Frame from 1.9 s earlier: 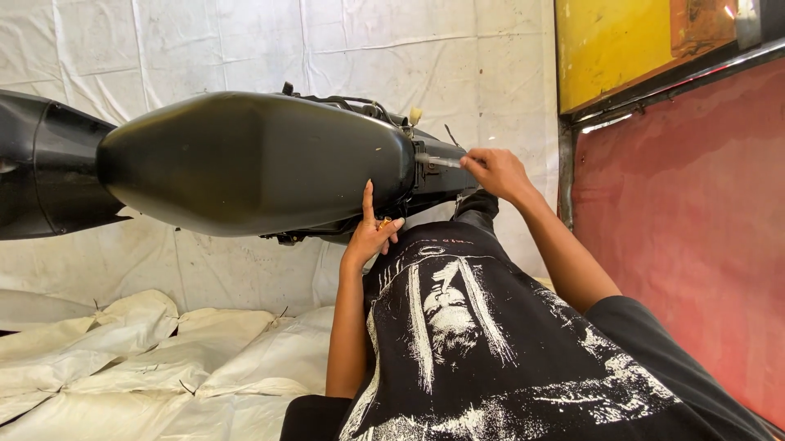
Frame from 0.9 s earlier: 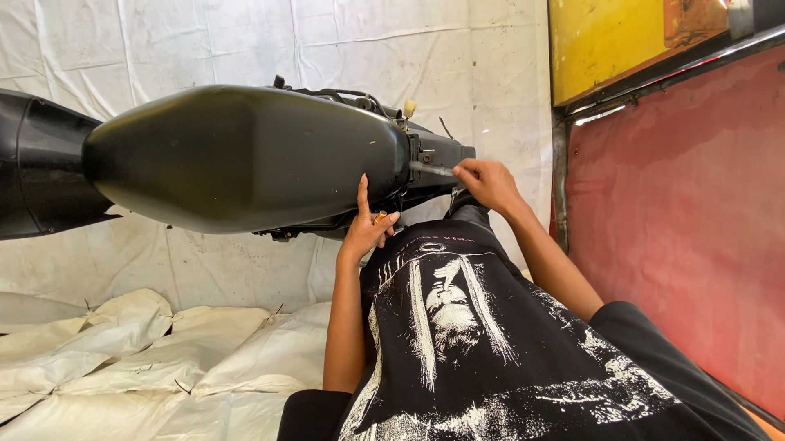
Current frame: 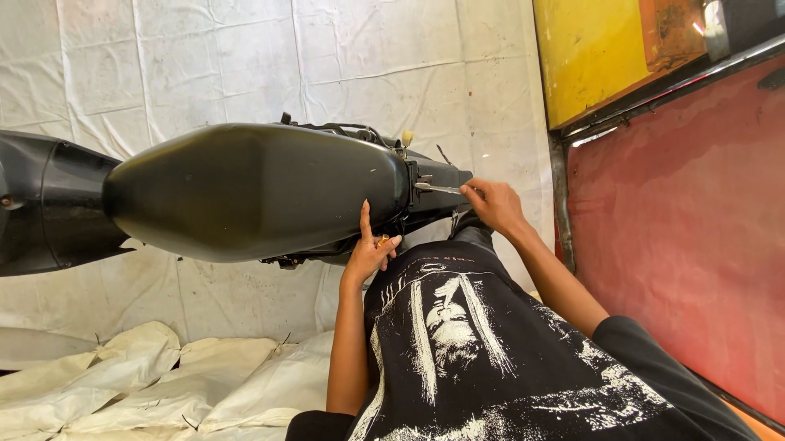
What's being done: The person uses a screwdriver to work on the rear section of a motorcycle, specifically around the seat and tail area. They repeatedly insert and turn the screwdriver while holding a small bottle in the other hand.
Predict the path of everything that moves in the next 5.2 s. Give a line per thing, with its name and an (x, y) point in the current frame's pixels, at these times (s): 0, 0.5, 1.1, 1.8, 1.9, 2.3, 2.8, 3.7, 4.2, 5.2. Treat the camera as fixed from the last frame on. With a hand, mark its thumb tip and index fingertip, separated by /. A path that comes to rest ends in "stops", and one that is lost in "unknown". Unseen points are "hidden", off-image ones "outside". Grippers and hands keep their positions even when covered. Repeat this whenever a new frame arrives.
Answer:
right hand: (464, 190)/(463, 190) (461, 193)/(461, 195) (456, 189)/(456, 192) (467, 189)/(468, 193) (467, 187)/(469, 191) (467, 190)/(470, 195) (475, 193)/(477, 200) (473, 194)/(476, 202) (471, 194)/(474, 201) (464, 197)/(467, 201)

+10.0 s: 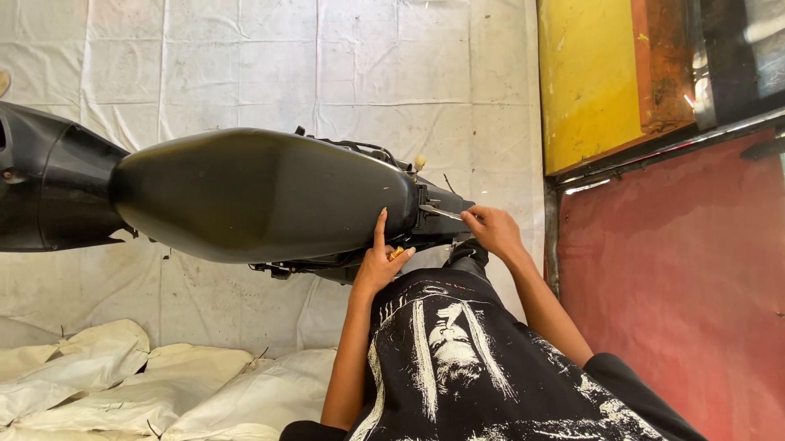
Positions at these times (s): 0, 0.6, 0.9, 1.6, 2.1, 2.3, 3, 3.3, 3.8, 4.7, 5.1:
slim grey brush-like tool: (443, 212) (444, 213) (441, 212) (426, 209) (396, 218) (397, 216) (389, 227) (393, 221) (399, 207) (392, 195) (394, 204)
small clear bottle with yellow cap: (396, 254) (395, 253) (380, 282) (376, 274) (371, 287) stops
left hand: (410, 254)/(384, 213) (411, 253)/(383, 213) (404, 251)/(376, 214) (385, 252)/(353, 230) (362, 251)/(333, 238) (361, 254)/(330, 242) (358, 251)/(331, 238) (359, 252)/(334, 237) stops
right hand: (463, 215)/(465, 220) (464, 214)/(465, 219) (463, 211)/(465, 216) (445, 196)/(446, 196) (410, 206)/(411, 207) (411, 204)/(411, 204) (400, 208)/(405, 207) (405, 201)/(409, 201) (416, 197)/(419, 197) (408, 188)/(415, 190) (409, 194)/(416, 198)

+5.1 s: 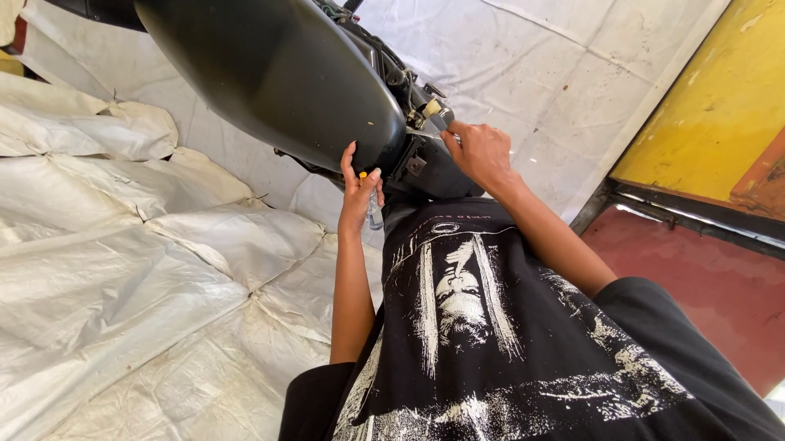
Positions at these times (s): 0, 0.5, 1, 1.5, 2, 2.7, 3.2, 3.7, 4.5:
slim grey brush-like tool: (427, 135) (431, 133) (432, 137) (429, 139) (431, 147) (432, 148) (435, 152) (436, 146) (430, 149)
right hand: (446, 132)/(452, 139) (447, 133)/(453, 138) (447, 141)/(455, 149) (446, 142)/(452, 151) (449, 152)/(455, 160) (450, 156)/(454, 163) (451, 159)/(458, 171) (454, 156)/(456, 167) (442, 167)/(445, 181)

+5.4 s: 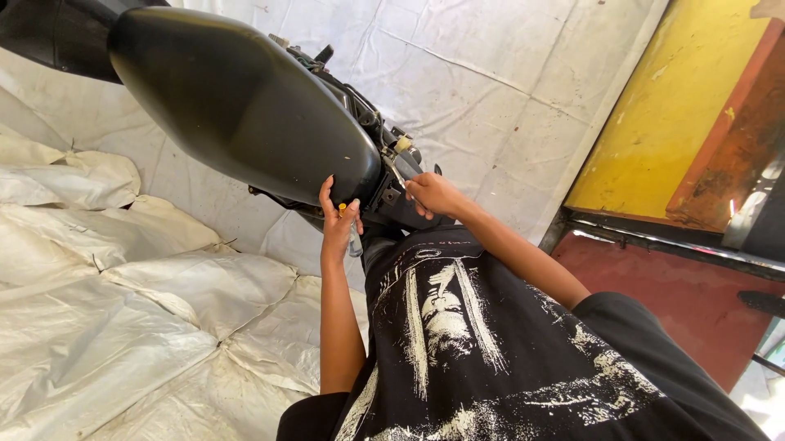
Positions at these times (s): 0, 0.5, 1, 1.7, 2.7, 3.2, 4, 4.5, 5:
small clear bottle with yellow cap: (352, 236) (354, 235) (354, 234) (373, 258) hidden hidden (348, 214) (339, 216) (352, 217)
left hand: (355, 202)/(331, 179) (356, 201)/(331, 178) (357, 201)/(332, 176) (365, 213)/(372, 228) (379, 216)/(372, 229) (387, 215)/(378, 227) (359, 202)/(349, 179) (351, 206)/(346, 185) (364, 203)/(345, 180)
right hand: (410, 186)/(409, 201) (410, 189)/(413, 203) (417, 189)/(419, 203) (412, 186)/(415, 201) (430, 188)/(435, 203) (429, 189)/(428, 193) (418, 184)/(417, 186) (425, 179)/(426, 183) (418, 188)/(417, 189)

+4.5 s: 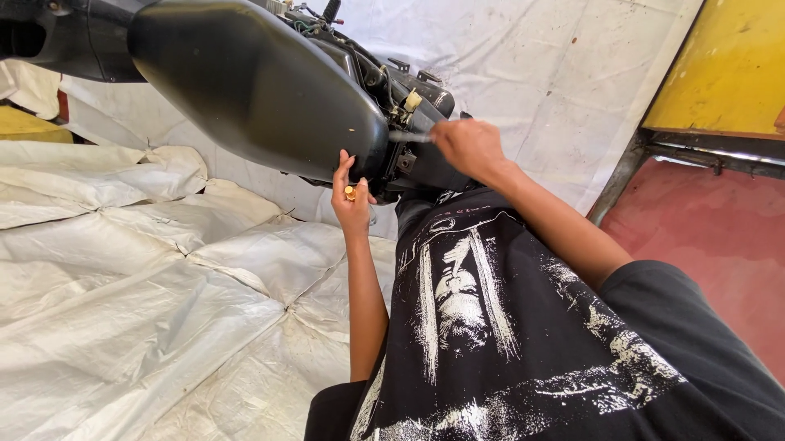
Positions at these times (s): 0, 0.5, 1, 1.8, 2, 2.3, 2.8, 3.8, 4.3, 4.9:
small clear bottle with yellow cap: (351, 194) (362, 193) (379, 195) stops
left hand: (362, 181)/(351, 160) (373, 176)/(348, 157) (384, 189)/(364, 149) (386, 189)/(390, 162) (387, 190)/(390, 165) stops
right hand: (436, 137)/(440, 140) (431, 148)/(431, 149) (444, 136)/(440, 135) (435, 147)/(432, 146) (436, 149)/(433, 147) (438, 147)/(434, 147) (441, 146)/(437, 146) (437, 145)/(435, 149) (434, 150)/(428, 151) (433, 153)/(428, 152)

